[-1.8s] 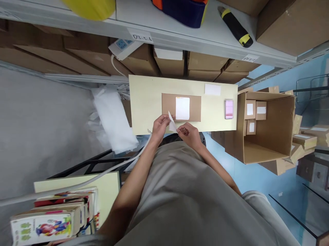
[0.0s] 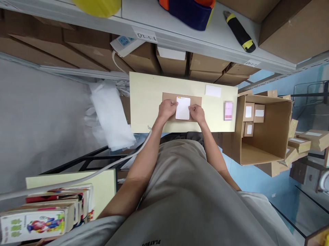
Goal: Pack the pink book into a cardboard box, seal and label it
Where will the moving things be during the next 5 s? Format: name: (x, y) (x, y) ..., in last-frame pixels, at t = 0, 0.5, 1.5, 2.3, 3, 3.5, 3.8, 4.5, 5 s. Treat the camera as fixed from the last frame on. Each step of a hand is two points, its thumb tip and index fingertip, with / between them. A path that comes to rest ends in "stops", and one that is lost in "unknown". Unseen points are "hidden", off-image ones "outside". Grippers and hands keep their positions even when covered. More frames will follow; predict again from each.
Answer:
left hand: (177, 104)/(176, 108) (176, 103)/(176, 107) (176, 103)/(177, 105) (177, 107)/(175, 101) (184, 115)/(187, 104) (180, 120)/(181, 108) (178, 125)/(184, 114) (178, 132)/(181, 118) (181, 123)/(184, 109)
right hand: (189, 107)/(190, 111) (190, 106)/(189, 110) (189, 106)/(190, 110) (190, 109)/(190, 109) (185, 113)/(188, 102) (183, 122)/(185, 111) (185, 128)/(184, 116) (191, 128)/(189, 116) (185, 122)/(187, 111)

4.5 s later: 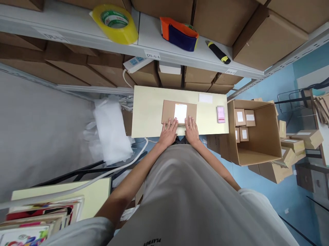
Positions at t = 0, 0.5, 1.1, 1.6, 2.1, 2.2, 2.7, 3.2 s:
small sealed cardboard box: (179, 113) (179, 113) (179, 112) (179, 113) (185, 115) (187, 118) (185, 121) (197, 116)
white shipping label: (180, 113) (180, 113) (180, 112) (180, 112) (186, 104) (188, 107) (190, 110) (208, 108)
left hand: (176, 133)/(178, 120) (178, 125)/(180, 113) (170, 122)/(172, 115) (164, 125)/(158, 116) (167, 115)/(166, 110) (169, 117)/(169, 113) (170, 119)/(170, 117) unknown
right hand: (187, 130)/(185, 118) (182, 124)/(183, 114) (190, 121)/(190, 116) (192, 127)/(192, 124) (204, 118)/(201, 118) (205, 119)/(203, 120) (202, 125)/(203, 123) (218, 119)/(210, 120)

